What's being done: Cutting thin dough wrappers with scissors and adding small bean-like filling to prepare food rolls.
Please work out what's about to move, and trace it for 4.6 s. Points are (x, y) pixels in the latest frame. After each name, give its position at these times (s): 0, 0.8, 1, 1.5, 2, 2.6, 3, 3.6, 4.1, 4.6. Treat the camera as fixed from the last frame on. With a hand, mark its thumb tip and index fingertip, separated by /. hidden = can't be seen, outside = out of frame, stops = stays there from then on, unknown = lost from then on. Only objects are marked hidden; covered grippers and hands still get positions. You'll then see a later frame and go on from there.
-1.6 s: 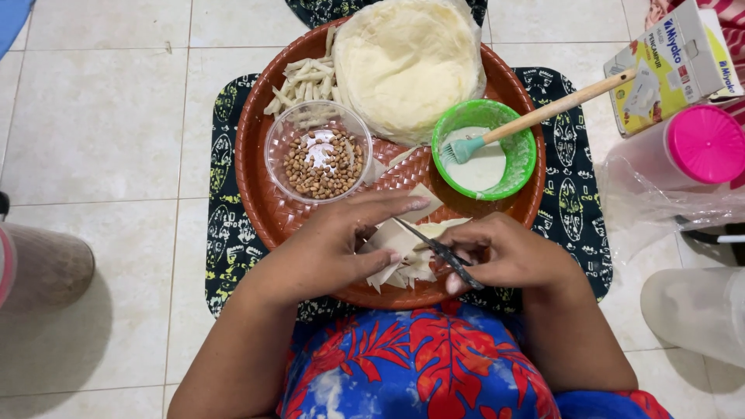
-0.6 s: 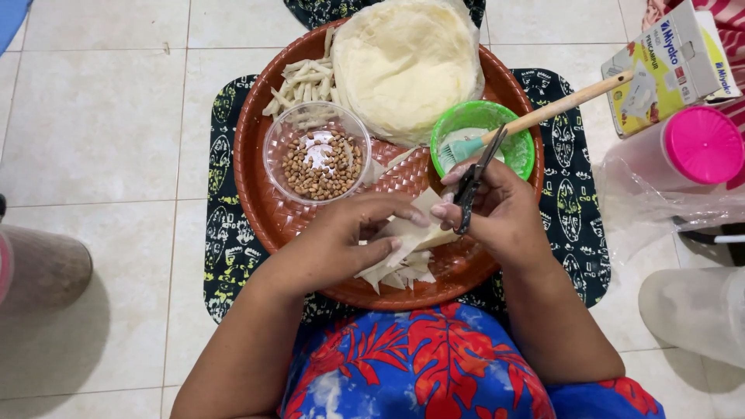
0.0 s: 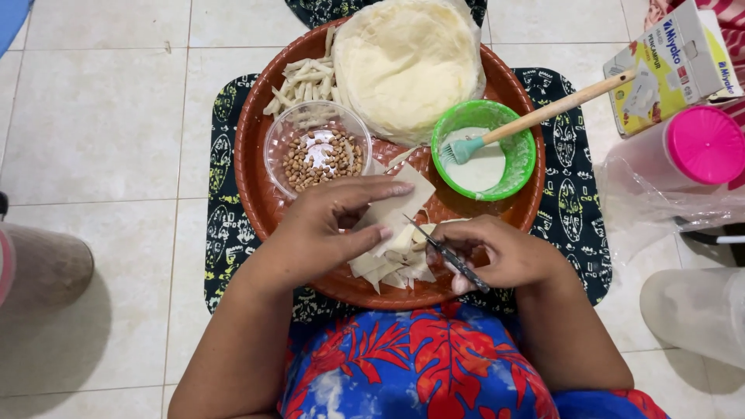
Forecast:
black-handled scissors: (443, 251) (436, 249) (435, 248) (464, 236) (444, 229) (486, 199) (468, 225) (471, 202) (441, 243) (439, 231)
thin dough wrapper strip: (396, 207) (400, 216) (404, 217) (381, 229) hidden hidden hidden hidden hidden hidden
folded stack of dough wrapper: (428, 233) (428, 233) (428, 233) (428, 233) (430, 234) (443, 204) (429, 223) (408, 212) (392, 198) (396, 199)
left hand: (379, 236)/(405, 191) (379, 249)/(413, 199) (385, 249)/(416, 205) (359, 249)/(391, 216) (357, 222)/(374, 207) (421, 220)/(418, 194) (420, 219)/(402, 178) (409, 215)/(408, 187) (390, 199)/(386, 191) (399, 197)/(391, 193)
right hand: (453, 298)/(439, 264) (447, 291)/(439, 268) (445, 292)/(439, 268) (471, 266)/(457, 246) (468, 248)/(449, 214) (458, 230)/(466, 198) (446, 244)/(449, 216) (442, 236)/(449, 176) (431, 286)/(431, 247) (432, 272)/(438, 246)

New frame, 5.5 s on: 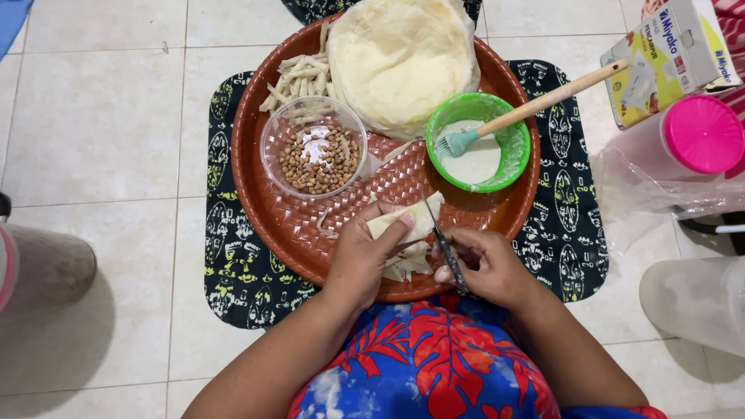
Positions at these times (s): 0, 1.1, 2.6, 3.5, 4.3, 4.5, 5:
black-handled scissors: (442, 242) (469, 207) (482, 181) (430, 231) (490, 177) (447, 200) (515, 162)
folded stack of dough wrapper: (405, 221) (421, 222) (415, 192) (407, 197) (435, 188) (410, 199) (426, 229)
left hand: (409, 223)/(406, 219) (397, 211)/(415, 199) (410, 213)/(409, 204) (396, 206)/(399, 188) (399, 219)/(407, 189) (408, 229)/(403, 191) (394, 279)/(409, 239)
right hand: (432, 274)/(432, 251) (438, 227)/(448, 203) (436, 199)/(457, 179) (421, 226)/(426, 213) (447, 194)/(473, 166) (419, 217)/(434, 191) (462, 201)/(486, 170)

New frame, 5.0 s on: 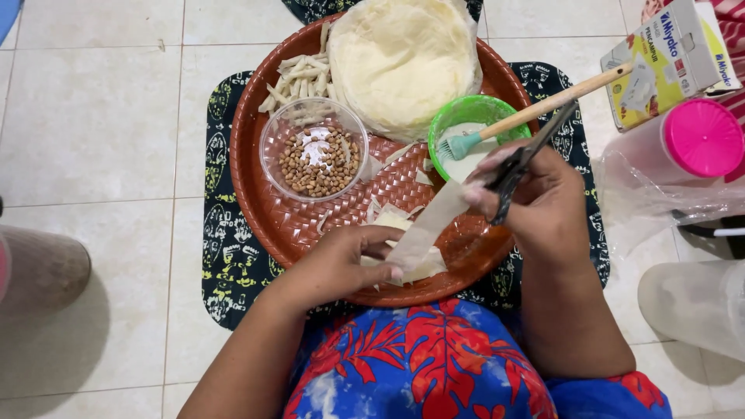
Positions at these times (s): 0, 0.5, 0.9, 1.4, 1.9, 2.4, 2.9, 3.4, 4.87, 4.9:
black-handled scissors: (518, 163) (510, 145) (499, 159) (456, 256) (442, 248) (439, 246) (449, 251) (458, 186) (441, 247) (441, 247)
folded stack of dough wrapper: (427, 229) (430, 202) (420, 206) (396, 207) (400, 215) (404, 218) (389, 228) (407, 224) (399, 210) (399, 210)
left hand: (394, 279)/(409, 239) (414, 233)/(396, 193) (411, 231)/(424, 202) (386, 229)/(400, 187) (396, 235)/(417, 198) (398, 240)/(418, 204) (375, 247)/(399, 198) (392, 244)/(417, 183) (386, 242)/(409, 198) (386, 243)/(410, 197)
right hand: (464, 201)/(488, 170) (456, 184)/(477, 152) (438, 197)/(458, 158) (456, 302)/(459, 268) (452, 296)/(457, 266) (448, 295)/(458, 266) (455, 295)/(464, 272) (431, 227)/(433, 194) (451, 293)/(454, 264) (452, 293)/(453, 264)

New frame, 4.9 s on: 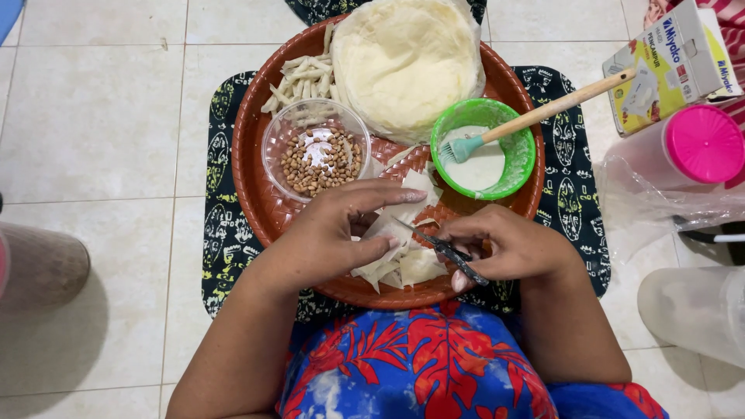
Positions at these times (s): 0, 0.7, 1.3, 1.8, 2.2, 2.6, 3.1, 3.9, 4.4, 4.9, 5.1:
black-handled scissors: (442, 247) (474, 243) (487, 220) (491, 188) (487, 189) (463, 248) (457, 242) (457, 246) (462, 244) (460, 259) (451, 255)
folded stack of dough wrapper: (402, 209) (393, 228) hidden hidden hidden hidden hidden hidden hidden hidden hidden
pointed dough wrapper strip: (420, 267) (420, 267) (431, 252) (421, 248) (413, 231) (402, 236) (401, 236) (406, 245) (408, 242) (394, 240) (398, 242)
left hand: (388, 242)/(412, 197) (378, 236)/(400, 201) (414, 252)/(416, 249) (419, 225)/(413, 200) (405, 235)/(421, 211) (396, 245)/(417, 202) (393, 250)/(401, 169) (397, 253)/(412, 172) (400, 254)/(414, 182) (392, 246)/(411, 205) (395, 249)/(421, 201)
right hand: (453, 292)/(454, 264) (491, 277)/(478, 257) (486, 261)/(477, 240) (452, 221)/(465, 181) (454, 231)/(460, 190) (475, 292)/(468, 259) (469, 281)/(472, 259) (470, 287)/(470, 260) (473, 280)/(472, 258) (473, 301)/(468, 271) (465, 301)/(463, 270)

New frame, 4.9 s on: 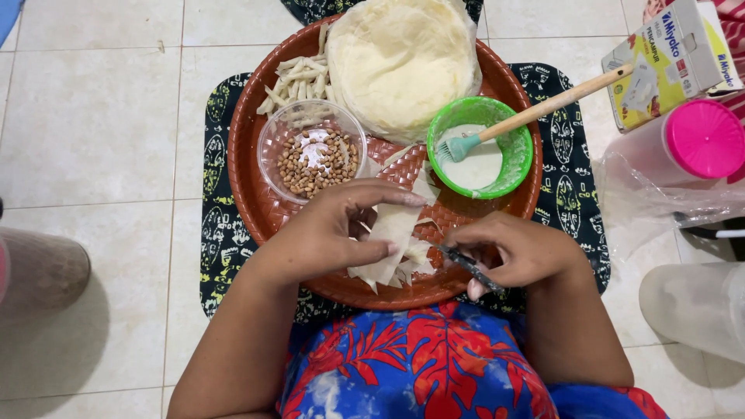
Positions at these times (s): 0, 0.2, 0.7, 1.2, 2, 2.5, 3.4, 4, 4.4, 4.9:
black-handled scissors: (458, 258) (448, 254) (449, 254) (449, 250) (444, 252) (463, 245) (472, 237) (441, 243) stops
pointed dough wrapper strip: (389, 241) (393, 243) (395, 245) (396, 246) (402, 252) (375, 249) hidden hidden hidden hidden
small dough wrapper piece: hidden hidden hidden hidden hidden hidden (387, 197) (398, 209) stops
left hand: (388, 247)/(407, 205) (391, 250)/(416, 201) (391, 255)/(422, 205) (392, 257)/(427, 208) (396, 261)/(430, 215) (359, 267)/(398, 198) (373, 227)/(391, 182) (391, 232)/(411, 193) (390, 234)/(408, 193) (398, 239)/(417, 195)
right hand: (470, 301)/(466, 270) (462, 301)/(461, 270) (467, 297)/(463, 268) (462, 292)/(473, 267) (455, 294)/(474, 268) (463, 283)/(461, 258) (471, 271)/(450, 227) (457, 287)/(448, 260) (460, 275)/(446, 257) (463, 269)/(437, 253)

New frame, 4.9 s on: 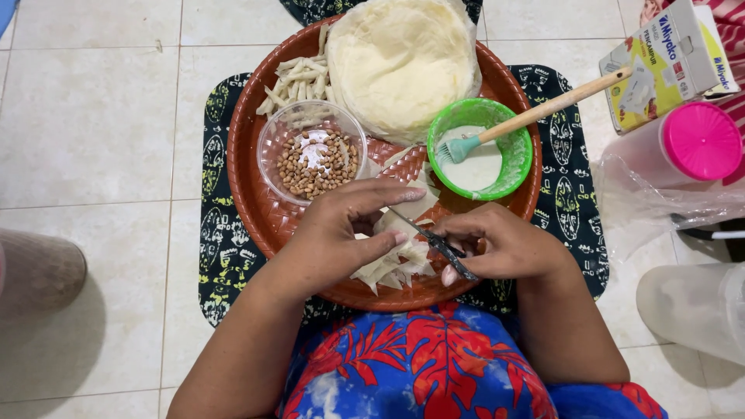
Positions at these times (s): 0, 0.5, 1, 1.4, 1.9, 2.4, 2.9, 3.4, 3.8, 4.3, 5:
black-handled scissors: (436, 242) (447, 228) (425, 220) hidden hidden hidden hidden hidden (419, 224) stops
small dough wrapper piece: (402, 212) (380, 210) (377, 207) (395, 210) (401, 217) (391, 232) (272, 200) (297, 204) (319, 203) (380, 176) (410, 185)
left hand: (398, 239)/(418, 195) (359, 242)/(378, 197) (369, 208)/(365, 192) (404, 228)/(393, 217) (400, 236)/(389, 204) (391, 247)/(387, 229) (268, 202)/(255, 183) (293, 210)/(284, 192) (320, 201)/(296, 167) (383, 185)/(364, 153) (398, 181)/(393, 156)
right hand: (462, 269)/(436, 253) (471, 253)/(463, 220) (449, 242)/(445, 240) (402, 237)/(405, 203) (416, 230)/(407, 233) (404, 236)/(395, 235) (327, 159)/(311, 166) (310, 156)/(306, 157) (320, 147)/(322, 140) (389, 178)/(390, 167) (420, 189)/(418, 190)

